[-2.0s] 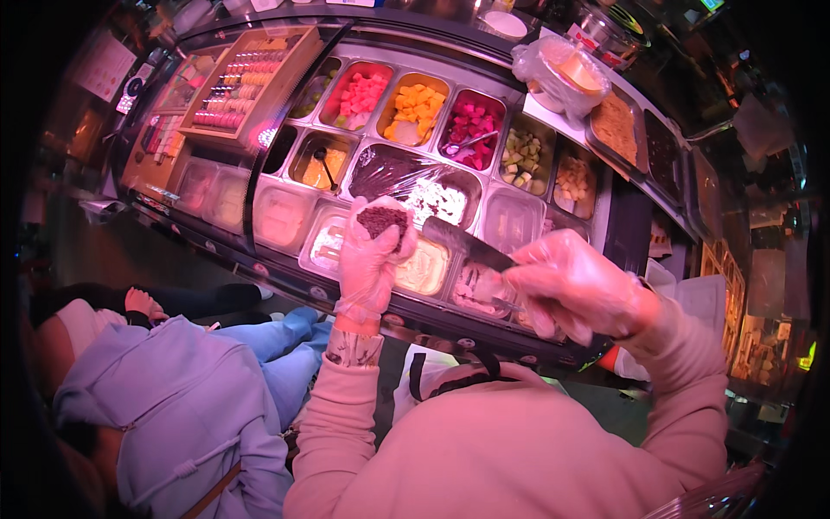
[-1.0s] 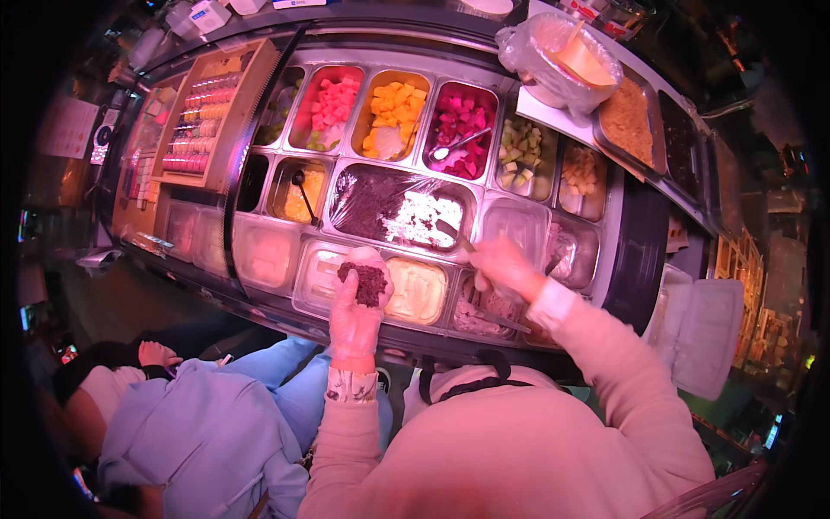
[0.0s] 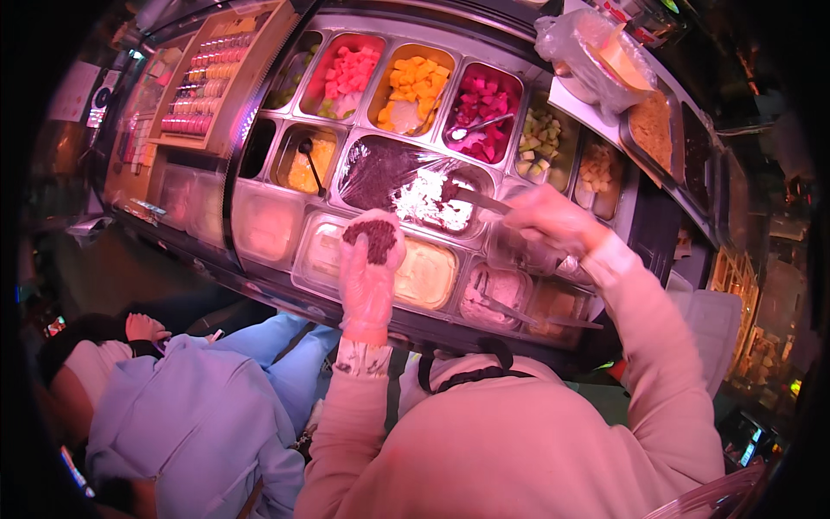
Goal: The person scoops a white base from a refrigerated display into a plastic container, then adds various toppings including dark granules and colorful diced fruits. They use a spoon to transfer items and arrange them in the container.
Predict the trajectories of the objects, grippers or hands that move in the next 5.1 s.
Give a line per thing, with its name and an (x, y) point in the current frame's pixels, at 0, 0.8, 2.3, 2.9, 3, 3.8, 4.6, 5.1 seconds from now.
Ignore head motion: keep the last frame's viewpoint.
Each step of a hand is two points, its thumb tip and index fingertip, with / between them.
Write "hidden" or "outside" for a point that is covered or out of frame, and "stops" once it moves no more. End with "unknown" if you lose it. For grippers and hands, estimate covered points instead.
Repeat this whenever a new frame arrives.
round cream-filled dessert cup: (373, 240) (376, 270) (442, 373) (444, 378) (443, 376) (492, 333) (461, 373) (432, 367)
metal spatula with dark residue: (481, 201) (485, 262) (450, 204) stops
metal spatula with pink cream: (503, 309) (503, 309) hidden hidden hidden (485, 326) (510, 337) (499, 266)
left hand: (362, 237)/(362, 220) (393, 266)/(371, 246) (394, 384)/(423, 351) (398, 383)/(430, 354) (398, 381)/(431, 352) (423, 333)/(468, 289) (389, 387)/(453, 337) (358, 395)/(412, 341)
right hand: (505, 222)/(520, 233) (499, 300)/(495, 305) (505, 307)/(505, 304) (501, 316)/(504, 317) (492, 314)/(494, 313) (519, 372)/(516, 353) (553, 379)/(554, 391) (520, 294)/(517, 291)

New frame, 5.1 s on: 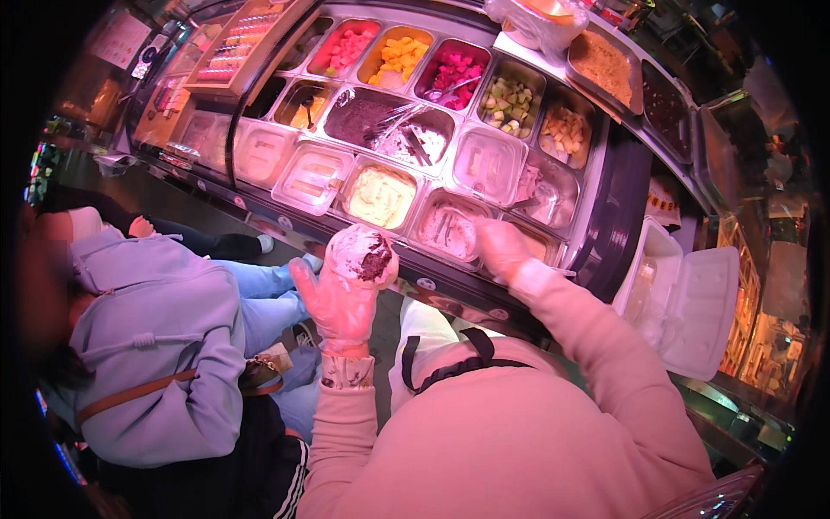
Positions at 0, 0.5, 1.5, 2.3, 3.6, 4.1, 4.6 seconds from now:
round cream-filled dessert cup: (363, 257) (375, 259) (351, 216) (300, 241) (335, 263) (342, 261) (340, 233)
metal spatula with pink cream: (467, 218) (445, 242) (421, 225) hidden hidden (478, 241) (478, 241)
metal spatula with white cream: hidden hidden hidden hidden hidden (393, 223) (398, 202)
left hand: (286, 266)/(348, 227) (302, 265)/(360, 229) (284, 212)/(345, 184) (243, 247)/(292, 216) (276, 254)/(339, 235) (280, 261)/(339, 235) (280, 234)/(335, 205)
right hand: (480, 233)/(479, 233) (463, 249)/(463, 257) (453, 251)/(450, 258) (376, 200)/(381, 204) (433, 210)/(427, 196) (413, 238)/(408, 228) (424, 227)/(412, 215)

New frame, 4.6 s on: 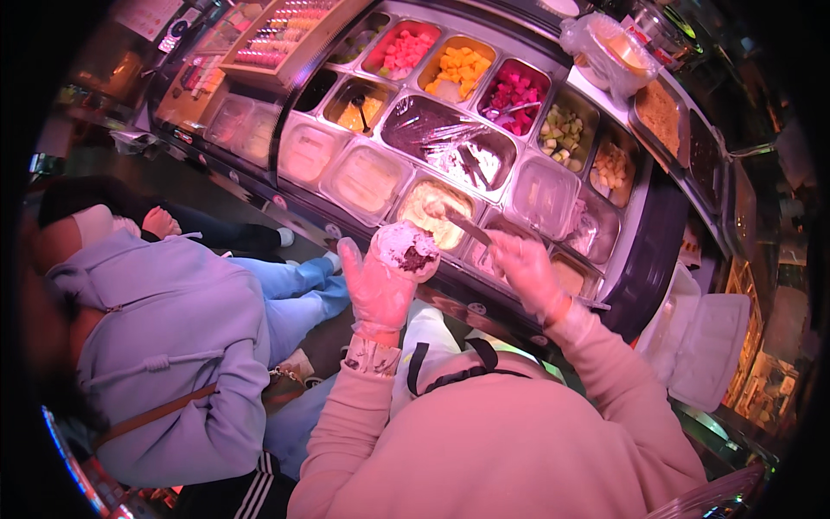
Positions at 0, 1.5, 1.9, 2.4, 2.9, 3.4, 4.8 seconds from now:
round cream-filled dessert cup: (405, 252) (384, 255) (377, 258) (373, 245) (388, 211) (376, 227) (431, 275)
metal spatula with white cream: (467, 226) (471, 293) (447, 225) (457, 235) (422, 240) (468, 243) (457, 246)
left hand: (338, 245)/(400, 221) (313, 267)/(372, 221) (320, 264)/(369, 234) (325, 247)/(363, 222) (312, 224)/(366, 181) (305, 245)/(358, 195) (367, 265)/(424, 239)
right hand: (491, 255)/(479, 241) (509, 297)/(498, 295) (462, 248)/(459, 231) (480, 253)/(469, 248) (460, 297)/(444, 263) (518, 282)/(504, 249) (476, 266)/(475, 271)

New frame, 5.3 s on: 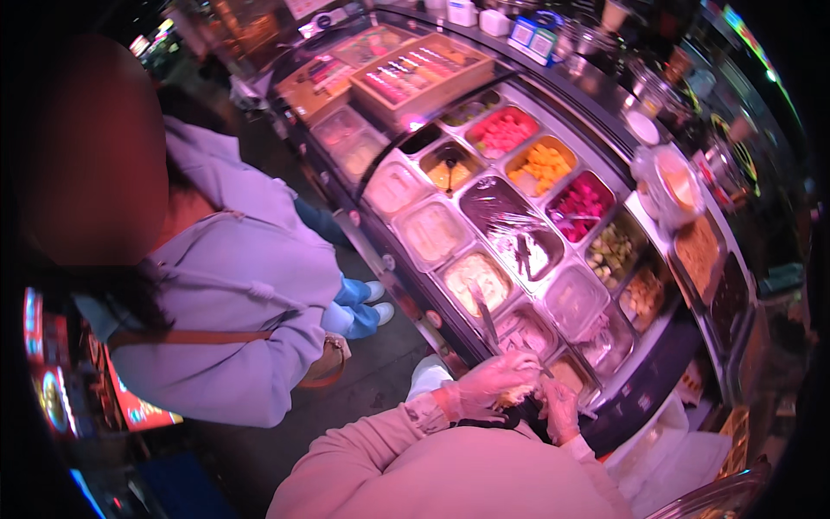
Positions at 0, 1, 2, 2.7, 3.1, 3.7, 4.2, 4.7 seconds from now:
left hand: (529, 385)/(540, 373) (542, 384)/(548, 368) (536, 398)/(543, 382) (548, 395)/(553, 378) (552, 387)/(555, 372) stops

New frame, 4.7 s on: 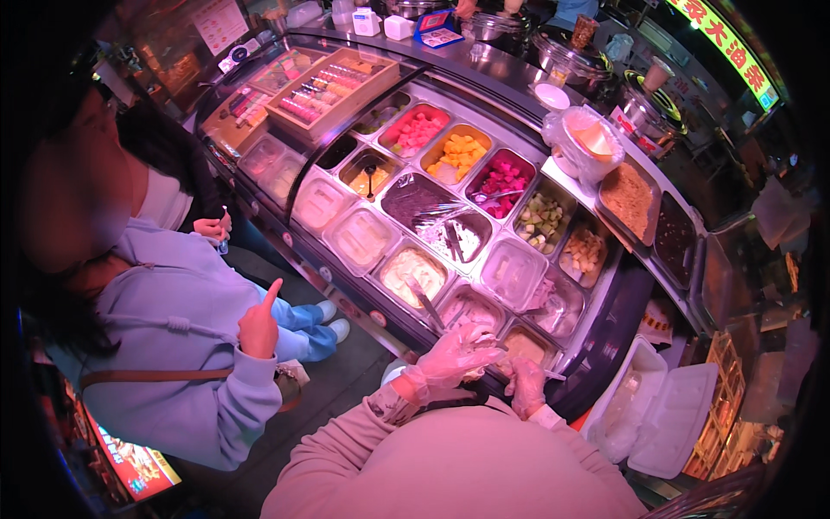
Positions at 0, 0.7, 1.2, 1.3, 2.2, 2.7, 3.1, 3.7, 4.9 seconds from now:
round cream-filled dessert cup: (481, 349) (481, 349) (481, 348) (481, 348) (480, 349) (477, 342) (475, 333) (479, 338) (461, 349)
left hand: (497, 353)/(499, 339) (497, 355)/(500, 340) (497, 354)/(499, 341) (497, 354)/(499, 341) (495, 350)/(497, 336) (491, 343)/(496, 324) (490, 330)/(494, 315) (497, 327)/(498, 322) (412, 322)/(476, 317)

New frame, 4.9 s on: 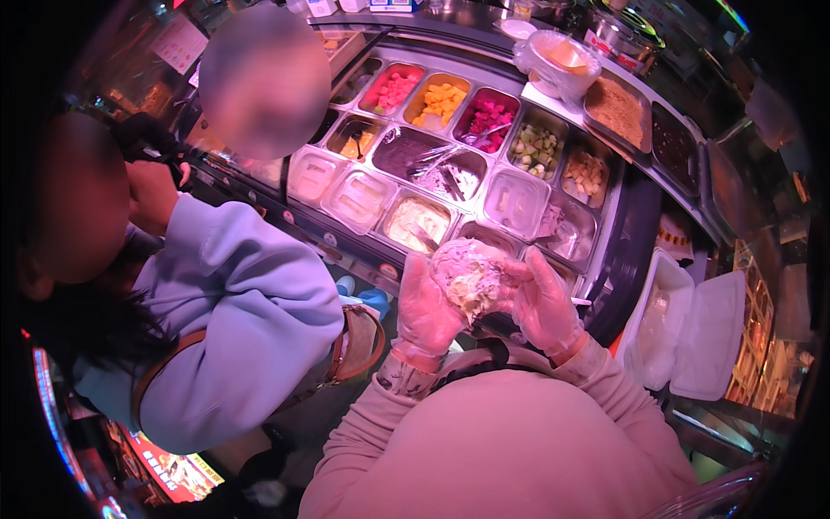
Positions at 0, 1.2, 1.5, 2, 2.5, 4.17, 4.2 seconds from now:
round cream-filled dessert cup: (468, 276) (465, 270) (473, 278) (473, 315) (492, 337) (514, 296) (516, 294)
left hand: (410, 254)/(478, 241) (404, 262)/(461, 235) (405, 268)/(468, 242) (401, 305)/(471, 275) (425, 328)/(492, 301) (472, 270)/(521, 263) (472, 268)/(521, 261)
right hand: (537, 249)/(490, 255) (498, 284)/(490, 247) (506, 298)/(499, 254) (515, 307)/(507, 284) (523, 328)/(518, 308) (540, 304)/(537, 282) (542, 303)/(539, 281)

